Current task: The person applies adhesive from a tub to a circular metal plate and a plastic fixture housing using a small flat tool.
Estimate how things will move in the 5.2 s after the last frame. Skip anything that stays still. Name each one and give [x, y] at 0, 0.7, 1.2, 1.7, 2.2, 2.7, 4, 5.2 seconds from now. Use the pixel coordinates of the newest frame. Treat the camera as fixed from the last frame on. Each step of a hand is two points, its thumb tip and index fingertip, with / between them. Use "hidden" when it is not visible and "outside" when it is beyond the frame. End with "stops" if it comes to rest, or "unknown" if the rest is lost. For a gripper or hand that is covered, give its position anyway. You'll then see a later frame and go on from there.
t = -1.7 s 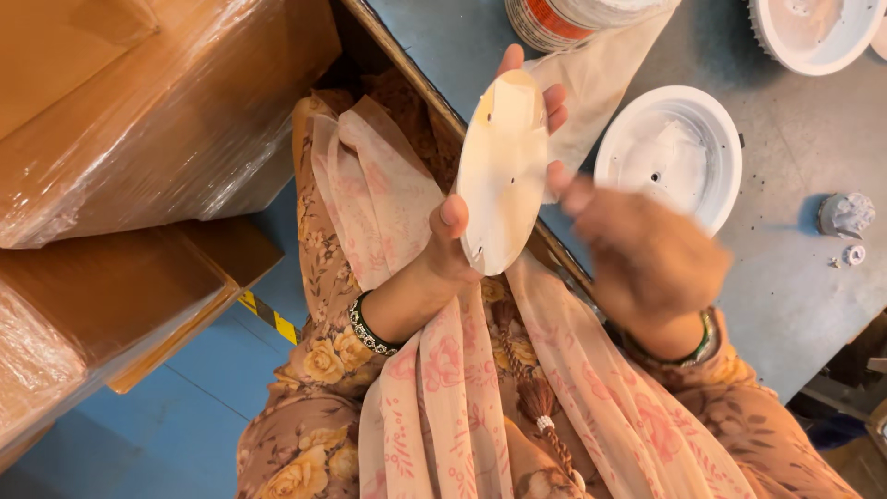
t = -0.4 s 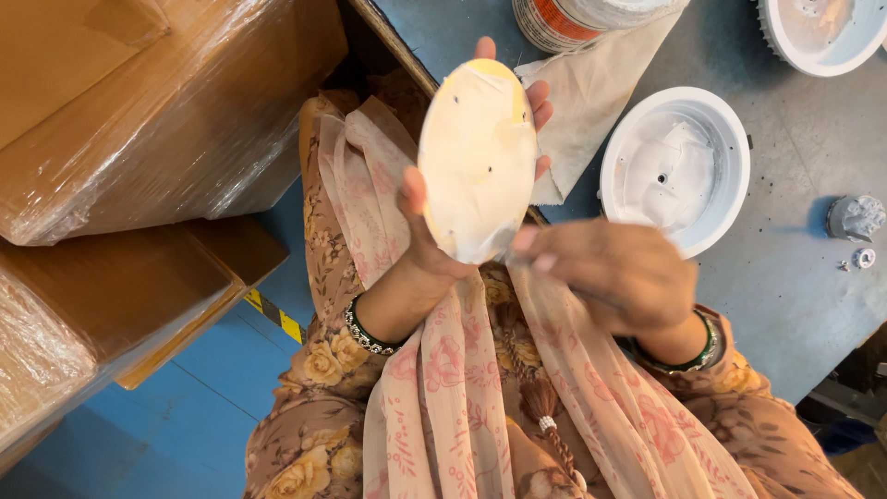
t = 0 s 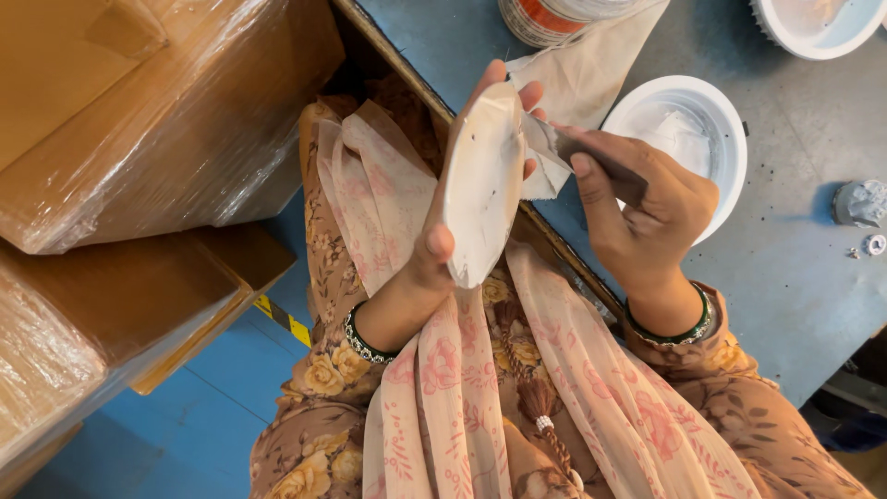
round metal LED plate: [484, 184] [472, 185] [462, 181] [487, 186] [456, 188] [462, 199] [441, 155] [647, 171]
small flat metal scraper: [575, 152] [559, 147] [565, 142] [556, 156] [526, 190] [483, 143] [468, 212] [800, 228]
left hand: [440, 240]/[487, 82] [430, 250]/[468, 70] [438, 274]/[454, 69] [508, 307]/[464, 104] [420, 271]/[465, 80] [407, 261]/[483, 83] [353, 178]/[464, 61] [602, 146]/[595, 102]
right hand: [583, 149]/[587, 135] [560, 151]/[560, 131] [562, 139]/[566, 127] [547, 151]/[552, 138] [551, 203]/[540, 184] [498, 173]/[495, 152] [508, 244]/[489, 218] [824, 244]/[813, 236]

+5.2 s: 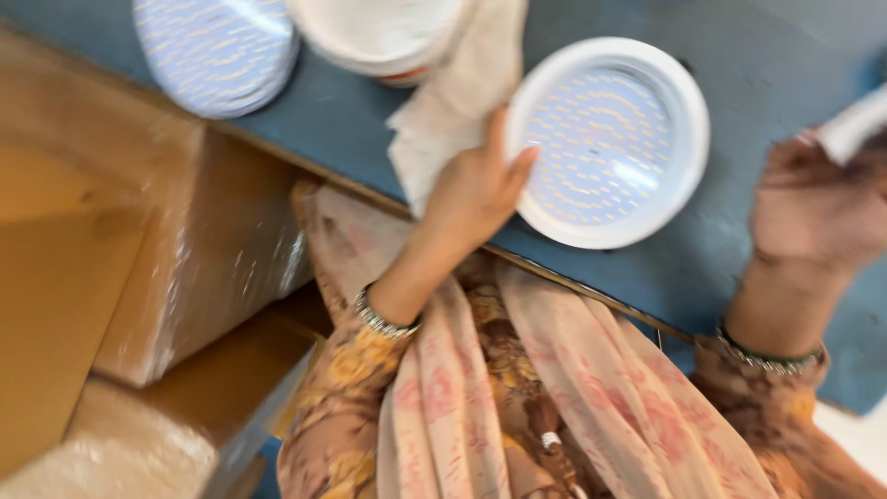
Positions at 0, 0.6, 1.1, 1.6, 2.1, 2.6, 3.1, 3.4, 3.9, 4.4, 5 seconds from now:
round metal LED plate: [597, 148] [146, 51] hidden hidden hidden hidden hidden hidden hidden hidden hidden
small flat metal scraper: [856, 128] [845, 69] [826, 49] [768, 81] [853, 90] [776, 60] outside outside outside [564, 65] [522, 126]
white round fixture housing: [607, 143] [115, 63] hidden hidden hidden hidden hidden hidden hidden hidden hidden
white adhesive tub with orange label: [377, 25] [377, 25] [377, 25] [377, 25] [377, 25] [377, 25] outside [425, 16] [426, 30] [437, 36] [428, 38]
left hand: [534, 143]/[513, 98] [75, 90]/[80, 62] unknown
right hand: outside/[879, 133] [859, 104]/[844, 113] [856, 60]/[835, 65] [812, 76]/[787, 86] outside/[860, 107] [851, 42]/[822, 38] outside outside outside [563, 65]/[565, 26] [534, 113]/[530, 77]

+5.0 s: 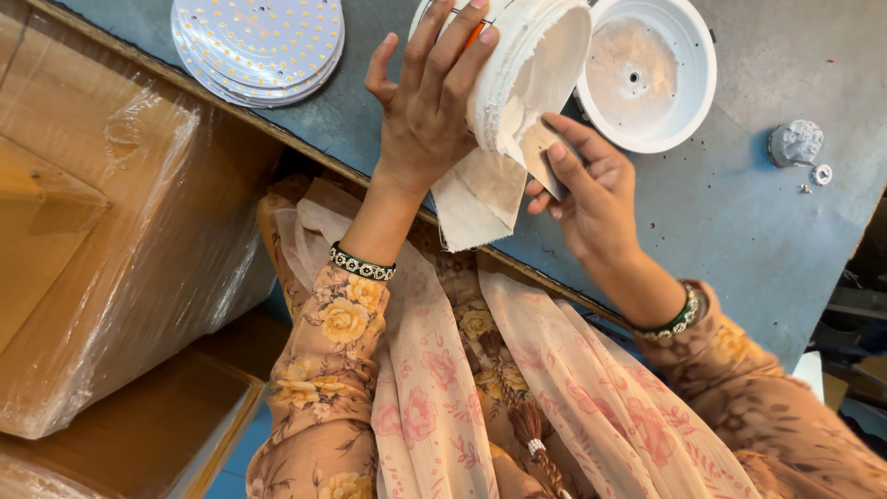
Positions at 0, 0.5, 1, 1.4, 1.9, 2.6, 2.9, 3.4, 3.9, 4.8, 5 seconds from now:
small flat metal scraper: [543, 157] [672, 64] [619, 57] [677, 58] [638, 77] [570, 74] [560, 99] [553, 130] [622, 52] [645, 96] [621, 95]
white round fixture housing: [643, 72] [643, 72] [643, 72] [610, 104] stops
white adhesive tub with orange label: [510, 69] [463, 28] [461, 24] [465, 23] [520, 74] [521, 74] [526, 74] [522, 75] [503, 55] outside outside
left hand: [509, 94]/[485, 35] [499, 104]/outside [495, 107]/outside [499, 106]/outside [524, 120]/[472, 29] [525, 115]/[486, 34] [522, 116]/[490, 35] [524, 117]/[484, 35] [517, 121]/[441, 14] [563, 85]/[545, 45] [550, 88]/[544, 47]
right hand: [561, 145]/[548, 119] [678, 77]/[674, 66] [623, 91]/[623, 80] [680, 77]/[678, 67] [662, 90]/[675, 81] [584, 81]/[597, 74] [576, 103]/[580, 100] [568, 122]/[573, 116] [656, 57]/[642, 52] [655, 116]/[662, 115] [622, 127]/[628, 122]

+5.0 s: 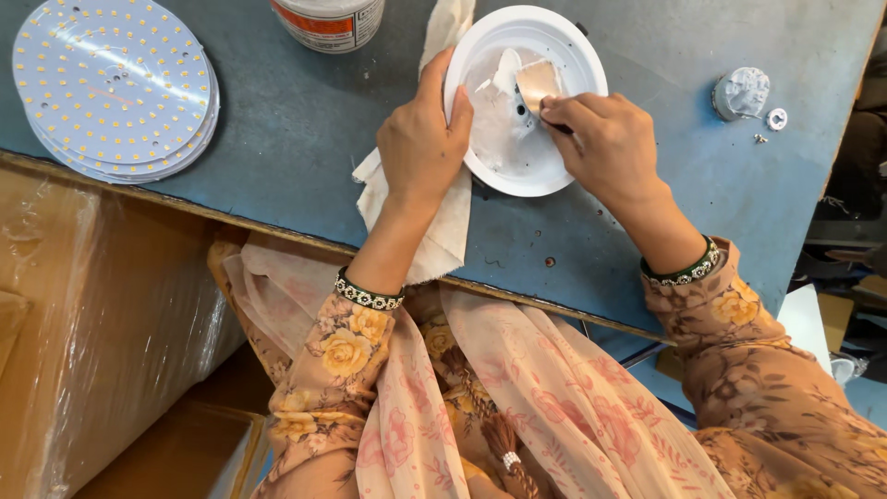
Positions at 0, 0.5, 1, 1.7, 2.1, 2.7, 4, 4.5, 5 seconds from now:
small flat metal scraper: [538, 87] [576, 83] [536, 79] [529, 65] [528, 109] [532, 105] [476, 111] [524, 167] [559, 154]
white round fixture housing: [525, 101] [523, 100] [515, 114] [513, 111] [513, 114] [514, 115] [515, 119] [521, 124] [525, 125]
right hand: [547, 120]/[550, 114] [596, 95]/[604, 93] [572, 81]/[561, 76] [557, 69]/[542, 62] [560, 103]/[544, 100] [562, 103]/[548, 98] [501, 116]/[488, 110] [555, 185]/[513, 190] [617, 152]/[583, 169]

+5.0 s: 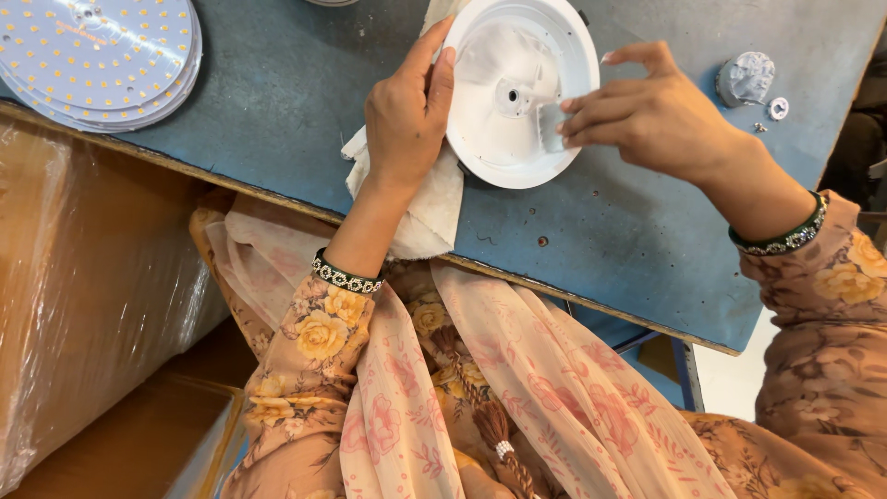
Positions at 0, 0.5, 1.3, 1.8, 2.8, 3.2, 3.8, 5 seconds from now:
small flat metal scraper: [553, 126] [543, 45] [537, 50] [538, 13] [511, 4] [538, 92] [524, 37] [509, 92]
white round fixture housing: [520, 90] [512, 59] [508, 53] stops
left hand: [447, 56]/[445, 21] [451, 67]/[415, 42] [443, 44]/outside stops
right hand: [612, 126]/[576, 143] [578, 55]/[566, 47] [565, 61]/[554, 58] [567, 27]/[550, 20] [547, 9]/[530, 9] [577, 93]/[553, 91] [559, 35]/[541, 37] [551, 78]/[522, 80]

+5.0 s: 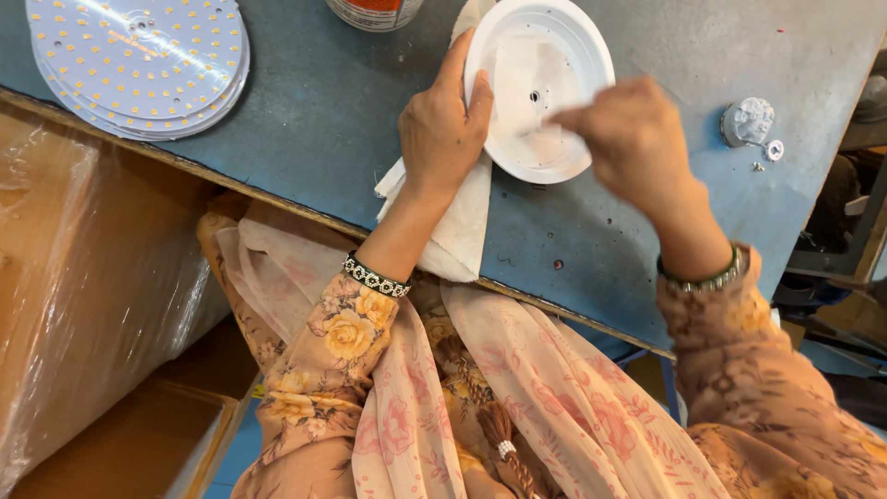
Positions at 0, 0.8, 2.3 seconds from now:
small flat metal scraper: [541, 129] [553, 148] [631, 96]
left hand: [483, 76]/[466, 28] [481, 78]/[466, 31] [216, 57]/outside
right hand: [581, 119]/[555, 119] [588, 137]/[565, 138] [659, 99]/[655, 83]

